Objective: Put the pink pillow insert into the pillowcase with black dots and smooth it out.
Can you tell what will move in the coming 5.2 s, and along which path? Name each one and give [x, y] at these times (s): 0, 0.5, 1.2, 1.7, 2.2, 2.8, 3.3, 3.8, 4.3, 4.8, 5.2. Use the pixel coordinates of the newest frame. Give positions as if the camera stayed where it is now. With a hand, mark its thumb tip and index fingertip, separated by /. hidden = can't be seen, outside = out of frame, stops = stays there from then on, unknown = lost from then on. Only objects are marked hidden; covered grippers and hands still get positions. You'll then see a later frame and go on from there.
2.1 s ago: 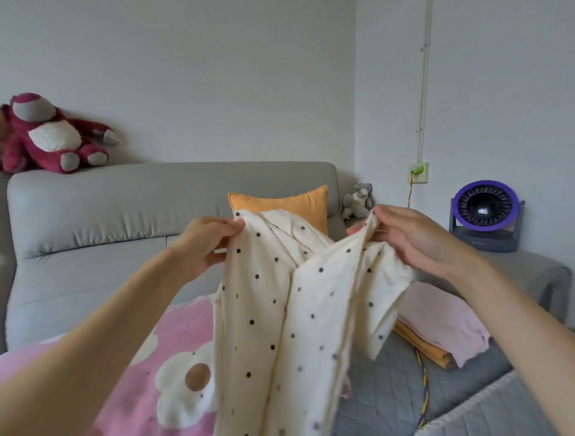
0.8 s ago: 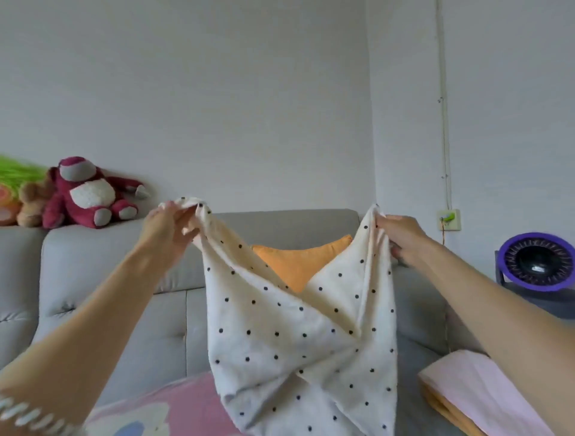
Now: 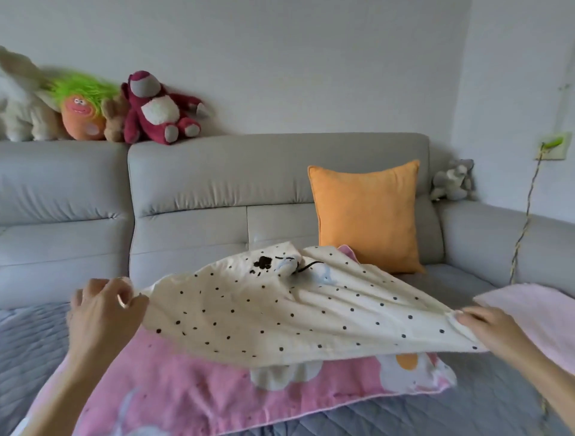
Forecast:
cream pillowcase with black dots: [296, 310] [287, 336] [299, 331] [356, 318] [382, 331] [394, 329] [391, 289] [443, 299] [433, 304] stops
pink flower-print pillow: [225, 382] [225, 382] [225, 382] [225, 382] [225, 382] [225, 382] [225, 382] [225, 382] [298, 307] [182, 317] [164, 322]
left hand: [146, 302]/[134, 309] [164, 325]/[163, 326] [223, 338]/[230, 310] [350, 340]/[359, 298] [338, 266]/[345, 271] [364, 268]/[354, 260] [358, 217]/[366, 222] [393, 261]/[387, 244] [286, 271]/[275, 279] [188, 256]/[185, 259] [233, 281]/[233, 272]
right hand: [459, 323]/[462, 334] [302, 286]/[299, 294] [272, 267]/[268, 281] [413, 264]/[407, 259] [452, 266]/[433, 281] [455, 299]/[449, 309] [445, 257]/[433, 264] [453, 263]/[450, 250] [366, 300]/[370, 288] [275, 297]/[275, 293] [285, 300]/[286, 304]

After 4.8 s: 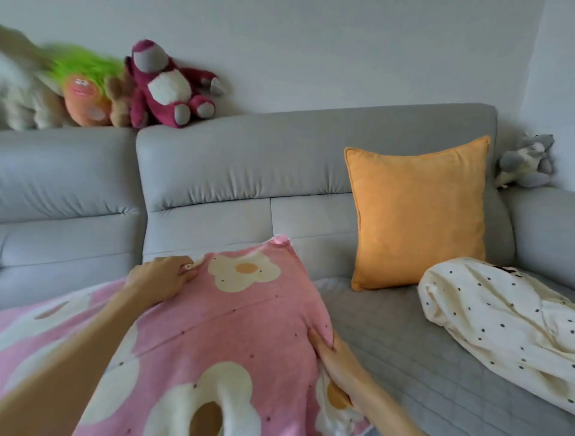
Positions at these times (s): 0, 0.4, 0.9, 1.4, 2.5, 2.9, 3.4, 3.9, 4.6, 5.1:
cream pillowcase with black dots: [508, 324] [508, 324] [539, 326] [534, 340] [419, 385] [438, 410] [403, 363] [414, 384] [427, 400] [380, 381]
pink flower-print pillow: [184, 355] [159, 367] [232, 355] stops
left hand: [196, 264]/[193, 267] [252, 299]/[252, 283] [404, 370]/[383, 334] [415, 370]/[380, 312] [371, 327]/[382, 330] [347, 352]/[365, 355] [302, 322]/[315, 311] [344, 363]/[326, 349] [403, 386]/[389, 377] [295, 334]/[320, 323]
right hand: [308, 322]/[306, 314] [320, 324]/[320, 324] [495, 348]/[503, 335] [488, 311]/[497, 341] [460, 381]/[483, 353] [467, 361]/[472, 355] [485, 326]/[476, 312] [439, 345]/[464, 331] [471, 327]/[486, 338] [473, 353]/[477, 356]

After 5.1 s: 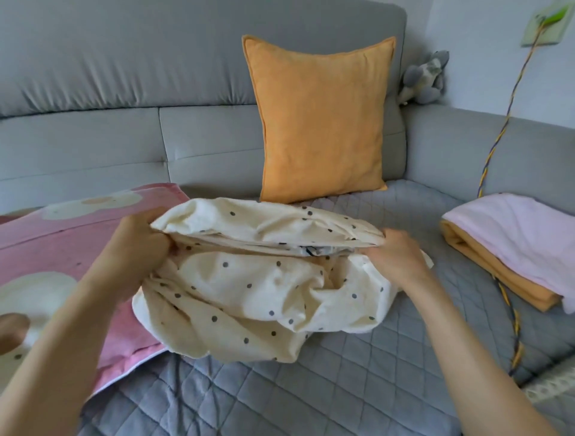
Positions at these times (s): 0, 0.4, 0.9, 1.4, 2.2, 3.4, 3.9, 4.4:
cream pillowcase with black dots: [270, 279] [295, 208] [351, 176] [373, 41] [346, 310] [343, 302] [391, 250] [362, 313]
left hand: [169, 244]/[196, 227] [221, 163]/[220, 161] [270, 75]/[245, 97] outside [305, 345]/[349, 273] [304, 267]/[297, 240] [290, 149]/[302, 146] [274, 238]/[276, 228]
right hand: [357, 242]/[361, 245] [367, 171]/[375, 171] [414, 71]/[431, 79] outside [408, 302]/[411, 256] [388, 313]/[388, 294] [460, 174]/[490, 145] [422, 262]/[439, 271]

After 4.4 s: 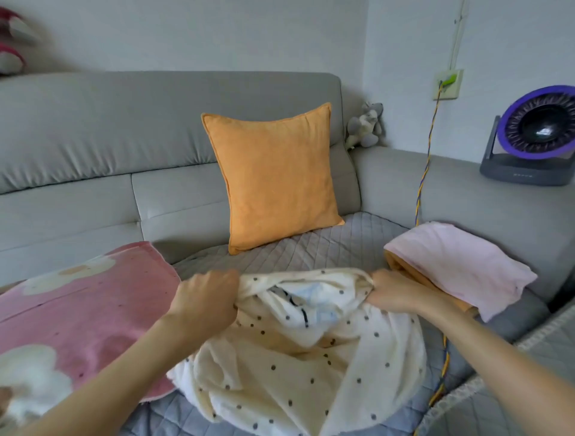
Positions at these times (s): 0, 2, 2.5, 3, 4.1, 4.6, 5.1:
cream pillowcase with black dots: [305, 346] [311, 358] [299, 346] [294, 346] [310, 330] [324, 327] [324, 359]
left hand: [227, 290]/[229, 281] [252, 273]/[263, 256] [237, 253]/[246, 241] [221, 261]/[226, 252] [361, 324]/[344, 295] [372, 341]/[370, 326] [292, 296]/[299, 274]
right hand: [353, 294]/[367, 301] [267, 392]/[278, 411] unknown

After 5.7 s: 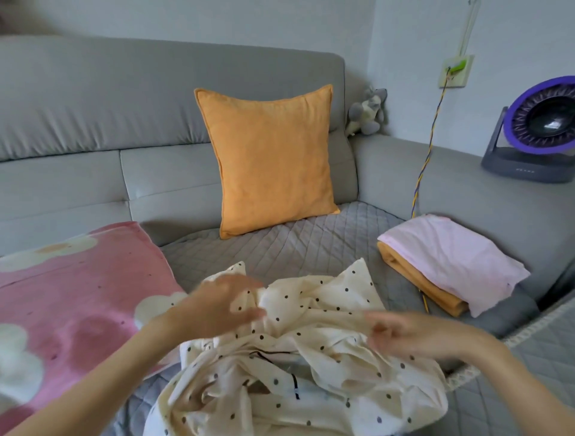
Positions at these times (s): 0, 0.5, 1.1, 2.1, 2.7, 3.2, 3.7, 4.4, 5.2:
cream pillowcase with black dots: [301, 355] [299, 316] [294, 292] [306, 316] [310, 323] [302, 333] [321, 316] [321, 306] [321, 306]
pink flower-print pillow: [67, 310] [67, 310] [67, 310] [67, 310] [67, 310] [67, 310] [67, 310] [67, 310] outside
left hand: [274, 315]/[267, 280] [206, 211]/[207, 214] [266, 294]/[262, 259] [266, 268]/[256, 233] [227, 297]/[234, 294] [265, 343]/[251, 280] [256, 236]/[259, 223] [14, 285]/[22, 267] outside
right hand: [356, 340]/[351, 326] [377, 248]/[373, 252] [317, 285]/[318, 251] [340, 288]/[360, 251] [393, 312]/[401, 320] [357, 323]/[366, 295] [263, 351]/[260, 352] [102, 324]/[135, 319] [54, 351]/[133, 298]

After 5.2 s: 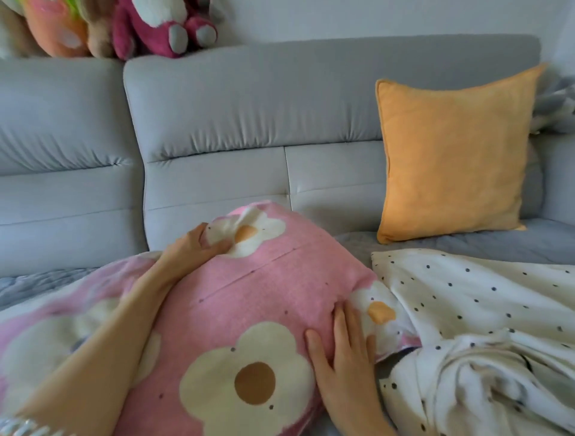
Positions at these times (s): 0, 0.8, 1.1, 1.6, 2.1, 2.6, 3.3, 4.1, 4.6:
cream pillowcase with black dots: [485, 346] [485, 346] [485, 346] [485, 346] [485, 346] [485, 346] [467, 302] [460, 299] [446, 303]

